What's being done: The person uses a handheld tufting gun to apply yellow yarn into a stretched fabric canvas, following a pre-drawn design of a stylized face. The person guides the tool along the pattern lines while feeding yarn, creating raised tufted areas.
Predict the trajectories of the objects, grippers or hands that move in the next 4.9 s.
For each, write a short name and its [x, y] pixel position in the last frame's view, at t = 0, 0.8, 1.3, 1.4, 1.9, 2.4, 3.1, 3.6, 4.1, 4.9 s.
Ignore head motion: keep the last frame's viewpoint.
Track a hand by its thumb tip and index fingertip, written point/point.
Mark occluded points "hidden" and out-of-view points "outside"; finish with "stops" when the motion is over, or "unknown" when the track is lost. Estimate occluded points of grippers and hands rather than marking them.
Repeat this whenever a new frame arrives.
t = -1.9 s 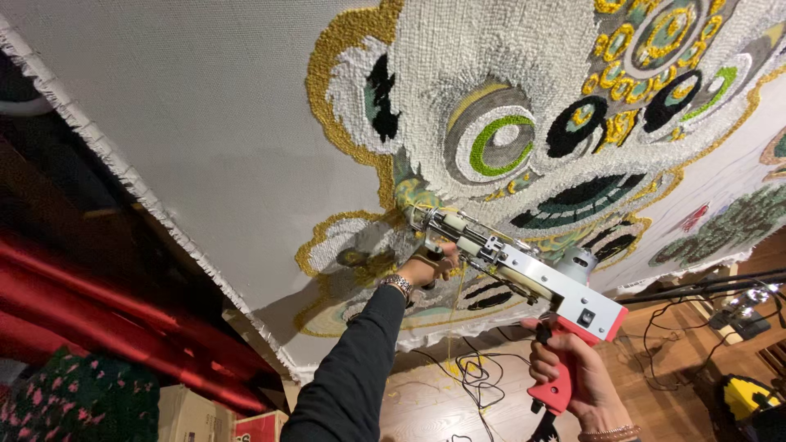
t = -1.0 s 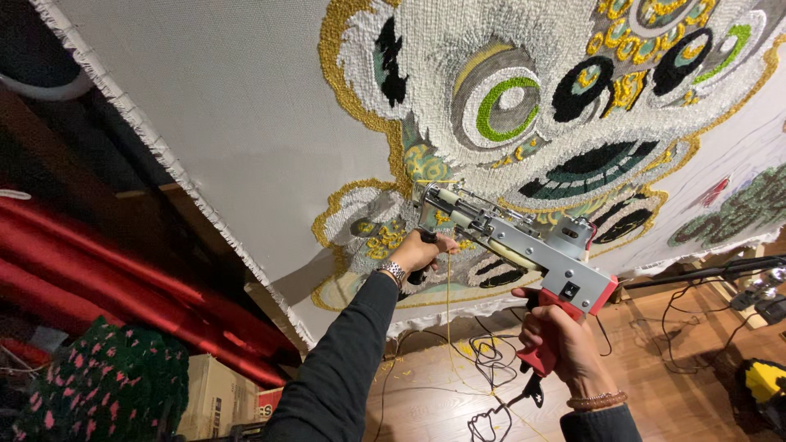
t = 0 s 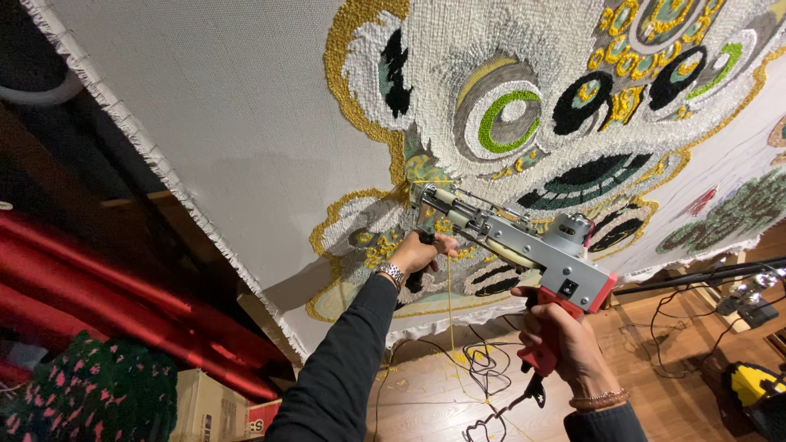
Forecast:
silver and red tufting gun: [532, 250] [506, 228] [497, 228] [487, 229] [479, 233] [485, 230] [487, 228] [491, 225] [495, 224] [550, 235]
left hand: [454, 239]/[452, 244] [439, 225]/[442, 228] [430, 216]/[420, 222] [423, 215]/[408, 226] [398, 206]/[384, 216] [400, 200]/[383, 209] [400, 199]/[384, 211] [395, 202]/[384, 204] [398, 204]/[390, 208] [468, 228]/[470, 234]
right hand: [538, 307]/[514, 291] [514, 285]/[505, 279] [501, 278]/[499, 263] [491, 279]/[498, 259] [481, 281]/[489, 260] [483, 278]/[479, 272] [488, 278]/[484, 273] [479, 276]/[472, 267] [484, 276]/[476, 270] [565, 298]/[536, 286]

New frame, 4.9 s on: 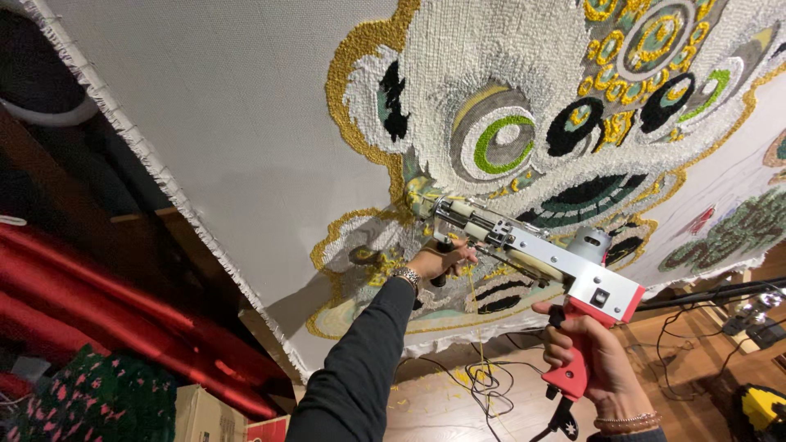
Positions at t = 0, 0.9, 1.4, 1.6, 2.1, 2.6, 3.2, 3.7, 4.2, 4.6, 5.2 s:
silver and red tufting gun: [550, 258] [535, 257] [532, 255] [530, 252] [523, 251] [491, 249] [490, 249] [489, 250] [494, 251] [514, 255] [551, 277]
left hand: [470, 250]/[472, 256] [458, 252]/[463, 259] [458, 253]/[462, 258] [457, 254]/[461, 258] [457, 248]/[459, 250] [422, 234]/[411, 246] [404, 224]/[393, 240] [396, 227]/[385, 230] [395, 231]/[386, 230] [434, 247]/[424, 242] [465, 262]/[470, 267]
right hand: [566, 322]/[537, 309] [547, 315]/[521, 301] [546, 313]/[520, 300] [545, 314]/[520, 301] [537, 310]/[519, 302] [496, 299]/[501, 302] [487, 299]/[479, 295] [480, 300]/[470, 294] [486, 299]/[475, 296] [527, 312]/[502, 299] [564, 344]/[535, 327]

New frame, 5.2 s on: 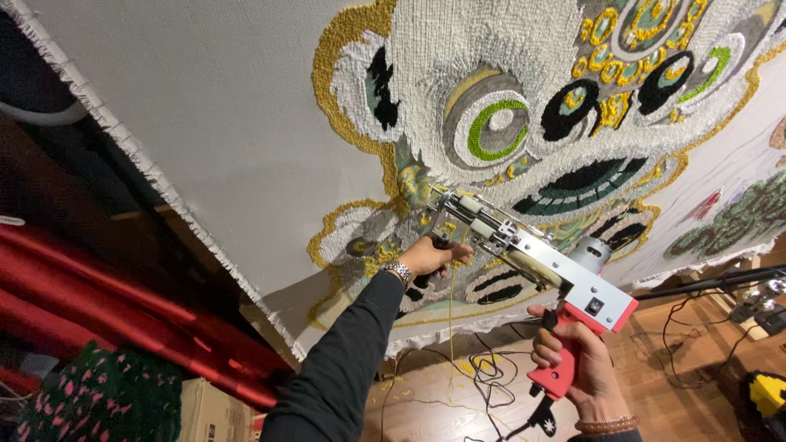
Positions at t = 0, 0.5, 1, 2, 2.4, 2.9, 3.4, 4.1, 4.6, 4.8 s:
silver and red tufting gun: [548, 263] [531, 262] [526, 256] [478, 247] [472, 251] [472, 248] [471, 248] [472, 238] stops
left hand: [462, 250]/[467, 255] [445, 253]/[451, 257] [444, 249]/[448, 253] [404, 217]/[392, 235] [397, 214]/[390, 229] [396, 216]/[388, 228] [399, 215]/[386, 217] [397, 214]/[388, 213] [395, 216]/[392, 214] [420, 213]/[405, 212]
right hand: [561, 330]/[532, 313] [537, 323]/[513, 308] [534, 317]/[510, 303] [471, 294]/[469, 288] [468, 300]/[469, 294] [470, 299]/[473, 280] [484, 294]/[490, 283] [500, 291]/[501, 250] [503, 291]/[507, 251] [510, 291]/[510, 243]

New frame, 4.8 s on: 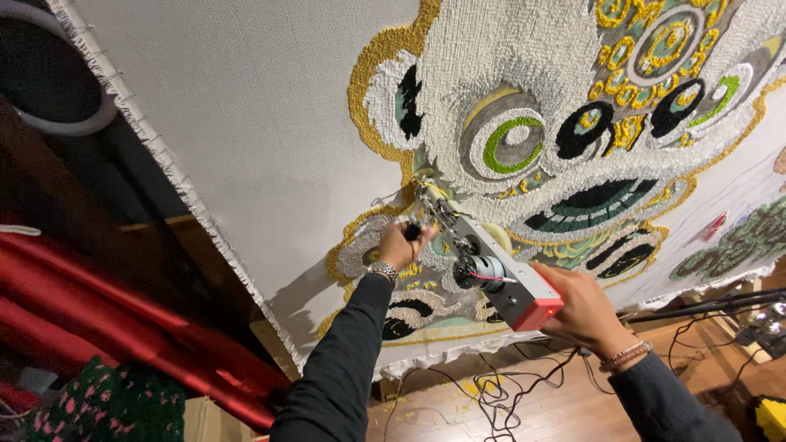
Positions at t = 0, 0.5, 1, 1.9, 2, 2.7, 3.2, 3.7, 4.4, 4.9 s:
silver and red tufting gun: [491, 263] [573, 274] [567, 299] [563, 316] [560, 317] [566, 317] [561, 293] [558, 296] [550, 284] [542, 272]
left hand: [434, 232]/[418, 230] [486, 257]/[493, 261] [474, 280]/[458, 267] [419, 189]/[432, 182] [421, 188]/[433, 180] [422, 203]/[433, 180] [435, 252]/[434, 233] [476, 279]/[474, 282] [468, 280]/[465, 285] [465, 271]/[454, 277]
right hand: [529, 313]/[529, 265] [601, 336]/[592, 311] [581, 367]/[563, 334] [568, 387]/[546, 354] [567, 387]/[545, 356] [573, 391]/[550, 363] [584, 362]/[551, 339] [580, 366]/[545, 341] [567, 351]/[537, 327] [558, 338]/[529, 318]

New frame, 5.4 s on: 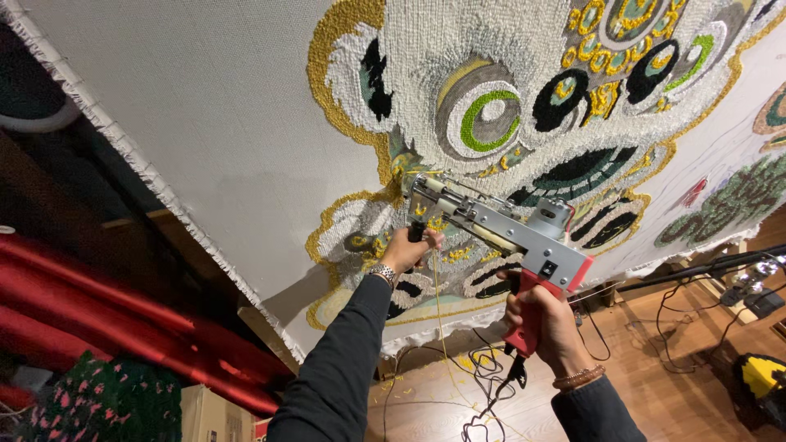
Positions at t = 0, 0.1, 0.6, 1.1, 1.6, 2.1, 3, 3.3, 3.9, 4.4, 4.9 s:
silver and red tufting gun: [511, 231] [505, 229] [477, 228] [475, 229] [478, 233] [487, 240] [543, 242] [540, 246] [542, 272] [560, 277] [542, 287]
left hand: [440, 238]/[434, 241] [435, 234]/[430, 238] [406, 213]/[396, 222] [404, 210]/[396, 218] [412, 211]/[407, 212] [430, 225]/[432, 229] [451, 247]/[455, 253] [448, 253]/[451, 257] [460, 267]/[454, 267] [395, 199]/[402, 162] [396, 182]/[403, 153]
right hand: [524, 294]/[501, 277] [516, 292]/[497, 274] [481, 273]/[490, 258] [488, 276]/[493, 265] [519, 278]/[518, 243] [531, 275]/[523, 232] [571, 298]/[551, 277] [563, 304]/[548, 288] [562, 331]/[549, 317] [567, 348]/[550, 320] [550, 352]/[530, 324]

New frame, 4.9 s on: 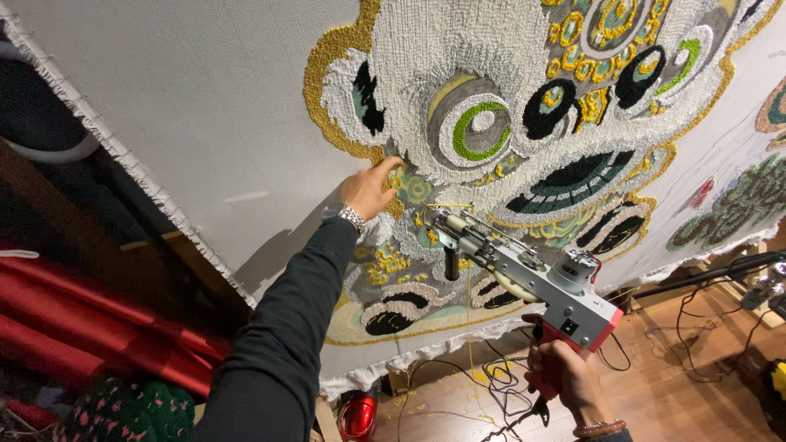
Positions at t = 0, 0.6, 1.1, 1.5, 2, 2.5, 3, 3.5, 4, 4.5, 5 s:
silver and red tufting gun: [538, 282] [535, 281] [536, 277] [523, 270] [527, 271] [523, 268] [518, 245] [513, 237] [508, 233] [510, 233] [520, 233]
left hand: [394, 190]/[399, 163] [402, 199]/[405, 162] [418, 239]/[408, 215] [452, 265]/[447, 263] [450, 271]/[452, 278] [450, 272]/[445, 278] [443, 251]/[441, 247] [441, 245]/[436, 245] [440, 241]/[434, 240] [441, 243]/[438, 239] [446, 246]/[443, 242]
right hand: [548, 345]/[529, 320] [546, 343]/[529, 320] [548, 343]/[524, 316] [547, 334]/[518, 317] [550, 332]/[522, 314] [546, 328]/[517, 310] [541, 308]/[514, 291] [533, 300]/[514, 285] [529, 294]/[509, 278] [534, 294]/[511, 276] [545, 296]/[519, 275]

